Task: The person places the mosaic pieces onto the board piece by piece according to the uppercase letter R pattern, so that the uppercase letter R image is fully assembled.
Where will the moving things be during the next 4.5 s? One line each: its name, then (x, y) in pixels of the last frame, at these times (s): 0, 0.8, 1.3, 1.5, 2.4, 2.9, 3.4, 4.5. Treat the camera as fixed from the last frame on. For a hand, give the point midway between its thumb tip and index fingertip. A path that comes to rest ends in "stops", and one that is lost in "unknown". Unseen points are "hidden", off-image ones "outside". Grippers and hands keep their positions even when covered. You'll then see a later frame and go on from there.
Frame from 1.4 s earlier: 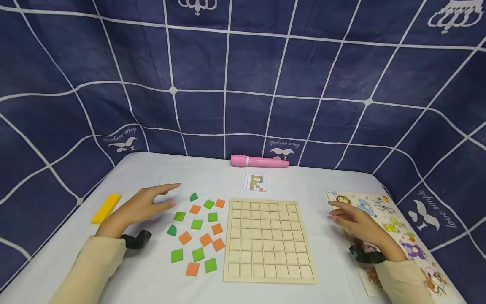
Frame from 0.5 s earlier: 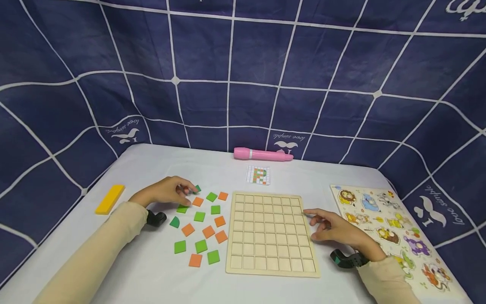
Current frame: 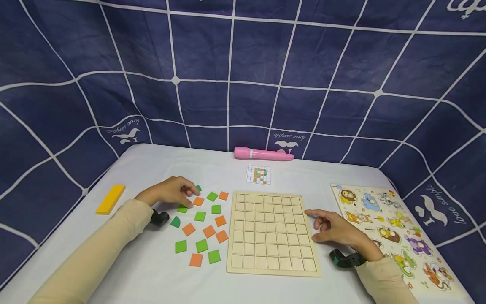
orange square mosaic tile: (198, 202) (202, 196) (221, 193) (232, 196) (253, 199) (256, 204) stops
left hand: (191, 204) (193, 198) (213, 196) (224, 198) (248, 203) (252, 208) (254, 210) (248, 208)

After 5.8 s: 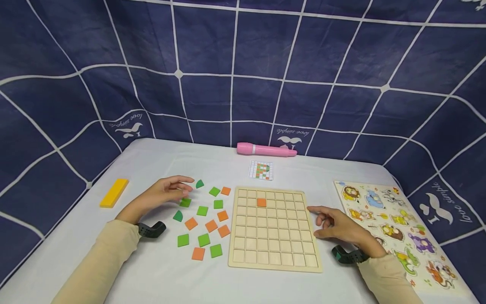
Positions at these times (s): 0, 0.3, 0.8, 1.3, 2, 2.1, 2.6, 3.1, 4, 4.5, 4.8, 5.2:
light green square mosaic tile: (185, 203) (185, 203) (185, 203) (185, 203) (185, 202) (186, 202) (186, 197) (199, 188) (239, 190) (255, 194) (261, 196) (267, 200)
left hand: (186, 189) (181, 189) (178, 196) (177, 202) (177, 204) (177, 204) (177, 200) (188, 190) (232, 192) (249, 195) (256, 198) (262, 202)

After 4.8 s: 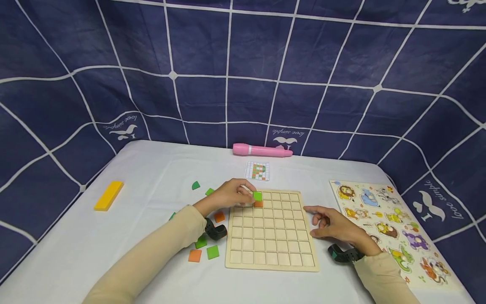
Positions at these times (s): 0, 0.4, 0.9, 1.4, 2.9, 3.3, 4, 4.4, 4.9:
light green square mosaic tile: (257, 196) (263, 201) (266, 202) stops
orange square mosaic tile: (222, 192) (222, 192) (222, 192) (222, 192) (222, 192) (222, 192) (222, 192) (222, 191) (230, 183)
left hand: (252, 199) (258, 202) (262, 205) (263, 206) (234, 188) (223, 186) (216, 195) (216, 193) (224, 185)

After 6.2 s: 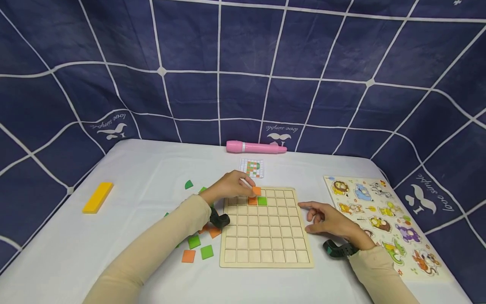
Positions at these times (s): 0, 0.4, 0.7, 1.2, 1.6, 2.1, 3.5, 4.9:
orange square mosaic tile: (257, 191) (264, 196) (269, 199) (272, 201) stops
left hand: (253, 194) (261, 200) (266, 203) (269, 203) (269, 204) (268, 205) (205, 195) (160, 221)

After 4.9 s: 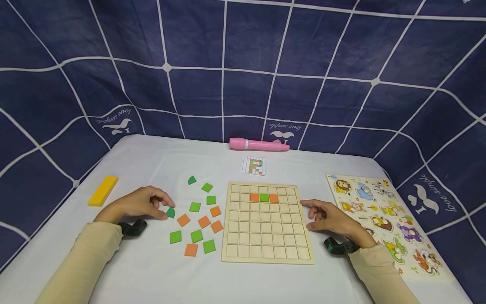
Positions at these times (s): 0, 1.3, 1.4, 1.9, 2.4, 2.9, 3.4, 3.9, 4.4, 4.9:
dark green quarter-circle mosaic tile: (170, 213) (220, 191) (228, 192) (257, 195) (273, 195) (282, 198) stops
left hand: (164, 216) (214, 193) (222, 194) (253, 197) (270, 196) (279, 200) (279, 202) (278, 201) (277, 199) (255, 193)

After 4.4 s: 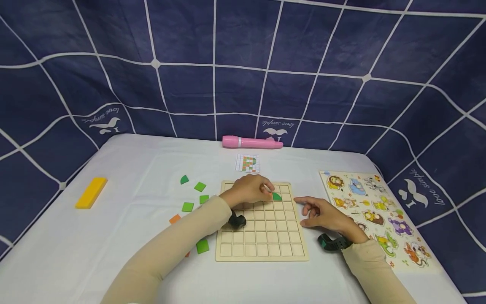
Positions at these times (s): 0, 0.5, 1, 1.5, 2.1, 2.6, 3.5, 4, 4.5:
light green square mosaic tile: (200, 187) (200, 187) (200, 187) (200, 187) (200, 187) (200, 187) (203, 182) (215, 183) (230, 191)
left hand: (271, 197) (248, 192) (222, 175) (198, 169) (192, 184) (192, 189) (195, 184) (206, 186) (223, 195)

